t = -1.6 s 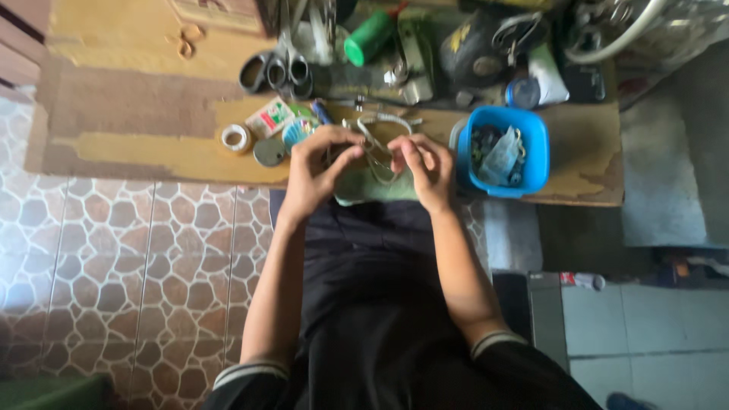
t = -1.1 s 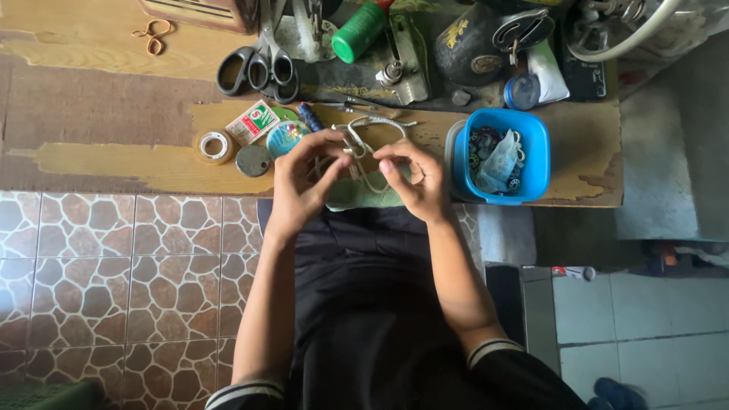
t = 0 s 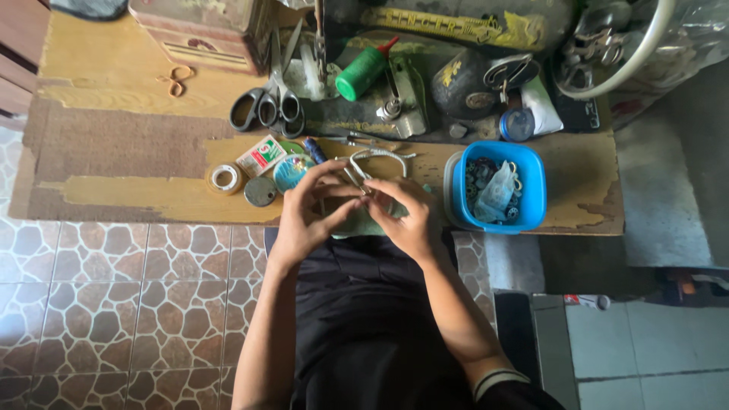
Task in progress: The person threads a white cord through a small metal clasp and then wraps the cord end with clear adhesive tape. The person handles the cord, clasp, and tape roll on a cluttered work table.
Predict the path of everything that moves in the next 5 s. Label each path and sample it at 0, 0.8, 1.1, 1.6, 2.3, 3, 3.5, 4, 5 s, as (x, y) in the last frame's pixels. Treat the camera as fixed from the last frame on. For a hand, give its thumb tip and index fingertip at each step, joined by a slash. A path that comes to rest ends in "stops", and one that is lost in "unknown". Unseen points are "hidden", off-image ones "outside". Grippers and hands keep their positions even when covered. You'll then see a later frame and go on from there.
left hand: (356, 206)/(346, 161) (357, 212)/(345, 160) (354, 211)/(341, 157) (354, 211)/(342, 159) (355, 203)/(351, 191) (352, 196)/(350, 180) (360, 207)/(355, 190) (364, 212)/(363, 190) (361, 211)/(357, 194)
right hand: (369, 199)/(367, 179) (370, 198)/(371, 180) (369, 196)/(372, 180) (368, 197)/(373, 182) (379, 190)/(382, 177) (371, 217)/(380, 207) (369, 214)/(378, 205) (368, 211)/(374, 199) (372, 220)/(362, 201)

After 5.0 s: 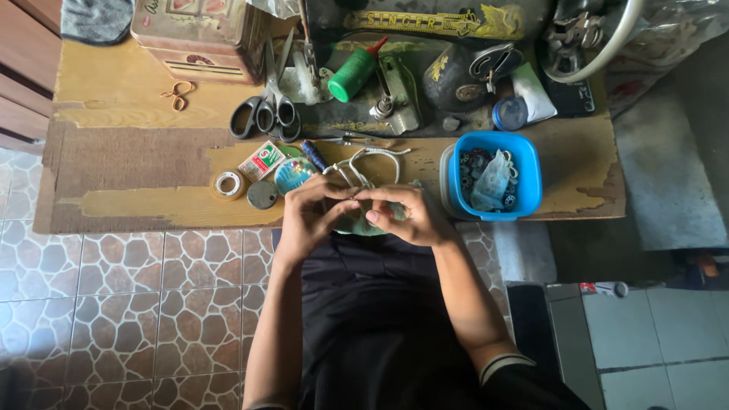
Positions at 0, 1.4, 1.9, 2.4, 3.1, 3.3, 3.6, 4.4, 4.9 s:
small metal clasp: (358, 195) (358, 189) (364, 175) (364, 173) (378, 178) (376, 181) (374, 153) (368, 179) (371, 178)
white cord: (364, 158) (364, 158) (352, 179) (351, 181) (358, 159) (357, 161) (352, 163) (372, 154) (368, 155)
light green fabric pouch: (362, 223) (362, 223) (367, 227) (363, 233) (357, 205) (354, 202) (362, 199) (364, 202) (369, 208)
left hand: (357, 208)/(353, 191) (355, 196)/(355, 177) (364, 228)/(355, 221) (351, 234)/(350, 225) (336, 190)/(331, 177) (357, 216)/(353, 202) (367, 218)/(359, 199) (373, 201)/(351, 164) (364, 191)/(357, 167)
right hand: (368, 216)/(359, 198) (373, 189)/(371, 182) (373, 180)/(377, 179) (371, 180)/(374, 179) (384, 175)/(387, 168) (385, 174)/(384, 172) (398, 152)/(397, 149) (381, 184)/(381, 178) (382, 184)/(381, 174)

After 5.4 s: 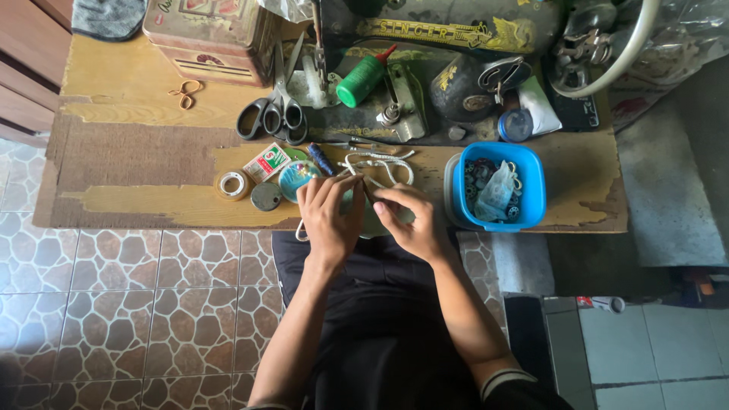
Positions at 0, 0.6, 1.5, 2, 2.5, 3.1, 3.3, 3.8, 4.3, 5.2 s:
small metal clasp: (368, 191) (376, 186) (382, 182) (382, 185) (375, 187) stops
left hand: (359, 188)/(358, 175) (369, 190)/(359, 165) (368, 194)/(358, 193) (367, 195)/(357, 192) (366, 195)/(359, 184) (358, 191)/(353, 181) (360, 187)/(349, 175) (363, 192)/(353, 178) (359, 190)/(350, 185) (363, 192)/(354, 181)
right hand: (375, 206)/(376, 193) (381, 201)/(380, 190) (390, 194)/(398, 171) (396, 194)/(404, 182) (390, 196)/(398, 191) (385, 197)/(392, 191) (384, 198)/(390, 195) (386, 198)/(391, 193) (387, 200)/(392, 195) (387, 201)/(394, 199)

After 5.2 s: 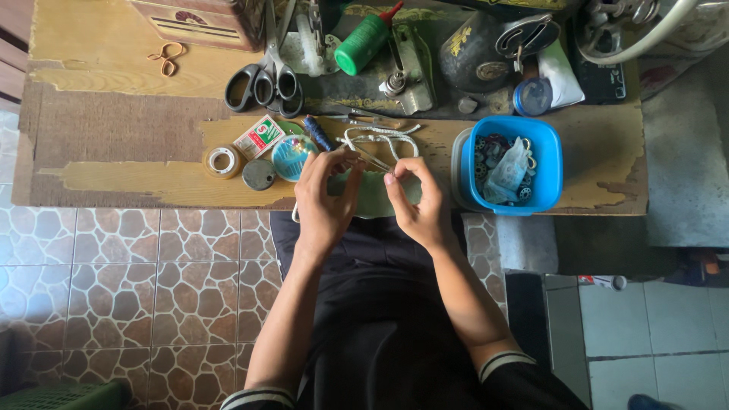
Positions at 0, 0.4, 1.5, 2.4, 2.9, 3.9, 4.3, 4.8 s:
right hand: (389, 177)/(396, 174) (388, 177)/(395, 175) (387, 177)/(396, 175) (384, 182)/(389, 180) (384, 180)/(382, 165) (393, 174)/(390, 169) (389, 175)/(389, 169) (378, 189)/(377, 173)

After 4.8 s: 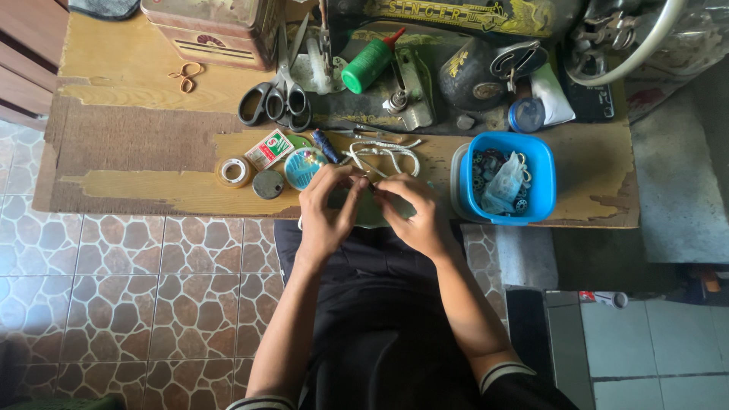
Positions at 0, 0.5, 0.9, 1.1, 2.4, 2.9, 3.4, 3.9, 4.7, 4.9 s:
right hand: (381, 201)/(380, 185) (379, 199)/(379, 186) (381, 196)/(383, 180) (387, 189)/(387, 167) (393, 182)/(400, 168) (390, 184)/(401, 184) (394, 185)/(403, 184) (392, 185)/(401, 179) (384, 194)/(389, 157) (381, 191)/(386, 181)

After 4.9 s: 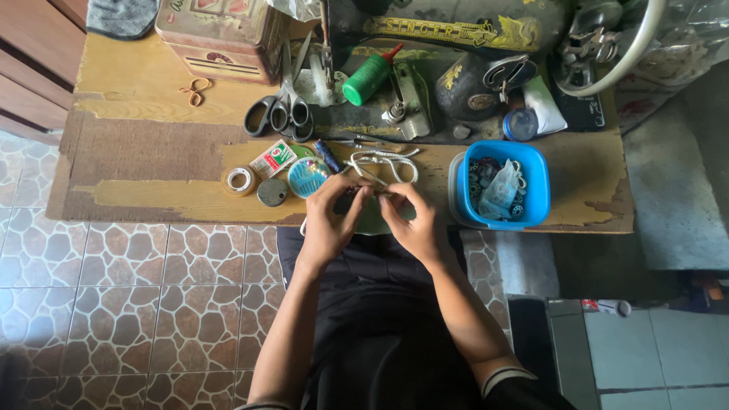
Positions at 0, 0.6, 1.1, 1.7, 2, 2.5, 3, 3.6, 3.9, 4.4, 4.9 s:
left hand: (366, 192)/(366, 183) (367, 194)/(355, 169) (371, 195)/(363, 170) (370, 201)/(359, 186) (367, 197)/(359, 189) (363, 192)/(357, 188) (367, 196)/(355, 176) (372, 201)/(356, 175) (378, 199)/(372, 190) (370, 194)/(360, 190) (370, 193)/(358, 177)
right hand: (382, 199)/(386, 189) (374, 214)/(380, 201) (386, 204)/(389, 195) (400, 201)/(395, 191) (401, 197)/(394, 189) (386, 202)/(390, 186) (392, 196)/(392, 189) (393, 194)/(395, 188) (391, 196)/(393, 192) (387, 201)/(384, 186) (385, 204)/(385, 193)

